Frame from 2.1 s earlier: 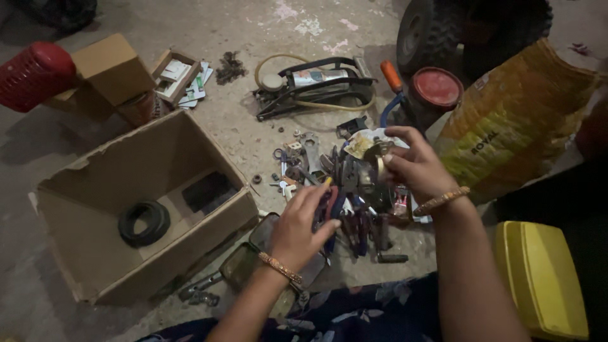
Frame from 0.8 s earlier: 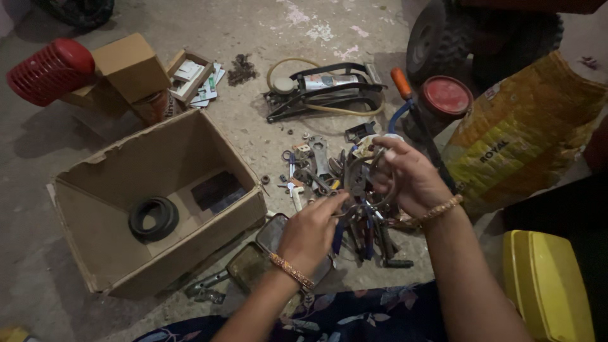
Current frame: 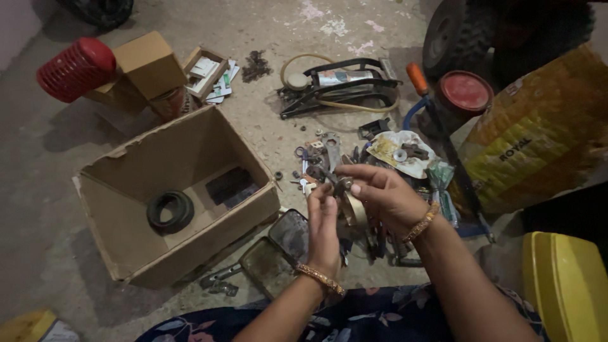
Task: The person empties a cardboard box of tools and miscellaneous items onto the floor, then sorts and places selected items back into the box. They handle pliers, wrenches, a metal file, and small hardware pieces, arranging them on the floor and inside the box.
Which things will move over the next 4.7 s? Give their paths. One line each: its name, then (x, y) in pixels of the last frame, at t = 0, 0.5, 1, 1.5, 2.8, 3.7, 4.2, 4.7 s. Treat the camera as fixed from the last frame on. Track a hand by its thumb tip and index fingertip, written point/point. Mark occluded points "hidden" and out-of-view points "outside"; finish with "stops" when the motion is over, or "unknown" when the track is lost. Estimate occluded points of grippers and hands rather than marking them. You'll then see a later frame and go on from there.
metal ring clamp: (349, 202) (322, 192) (215, 161) hidden hidden (152, 240) stops
blue-handled pliers: (376, 221) (376, 221) (376, 221) (376, 221) (376, 221) (303, 199) (232, 180) (188, 170)
left hand: (331, 201)/(332, 187) (329, 191)/(321, 165) (231, 166)/(214, 152) (201, 237)/(198, 225) (353, 219)/(354, 209) (347, 203)/(325, 182) (341, 199)/(310, 154) (226, 190)/(208, 183)
right hand: (352, 188)/(337, 172) (382, 167)/(359, 157) (374, 165)/(353, 159) (376, 167)/(359, 158) (375, 200)/(384, 193) (350, 196)/(356, 199) (366, 170)/(350, 167) (368, 172)/(353, 167)

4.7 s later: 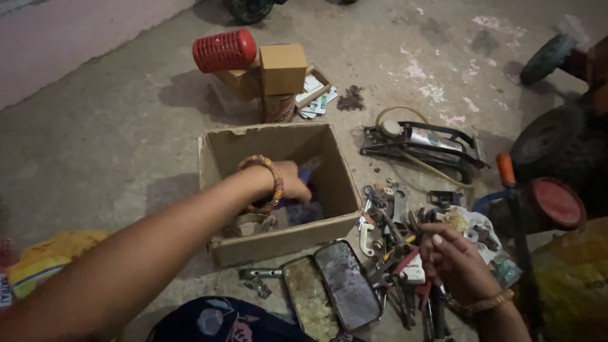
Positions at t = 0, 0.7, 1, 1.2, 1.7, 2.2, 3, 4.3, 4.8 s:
blue-handled pliers: (304, 175) (309, 202) stops
left hand: (307, 201)/(289, 188) (304, 224)/(292, 214) (311, 224)/(302, 214) (308, 223)/(301, 214) (286, 226)/(281, 219) unknown
right hand: (438, 240)/(422, 230) (424, 245)/(408, 234) (418, 244)/(403, 235) (419, 245)/(403, 233) (419, 244)/(403, 233) (418, 249)/(404, 235) (425, 243)/(410, 232) (417, 263)/(422, 253) (412, 267)/(418, 270)

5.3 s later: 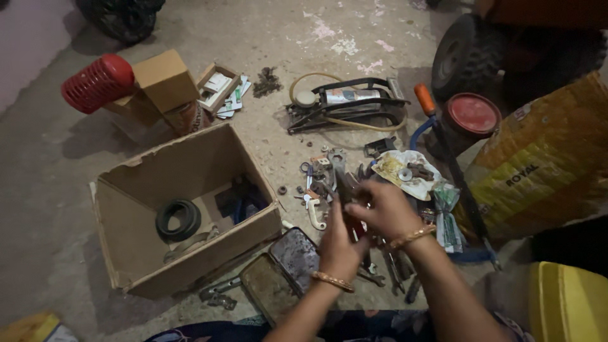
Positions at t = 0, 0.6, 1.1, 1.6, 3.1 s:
red-handled pliers: (349, 209) (211, 166) (239, 207) hidden (246, 195)
left hand: (373, 230)/(336, 189) (231, 183)/(199, 148) (246, 207)/(233, 201) (251, 209)/(241, 205) (355, 199)/(350, 194)
right hand: (352, 206)/(355, 196) (363, 184)/(363, 182) (359, 189)/(360, 187) (356, 190)/(356, 188) (397, 177)/(396, 172)

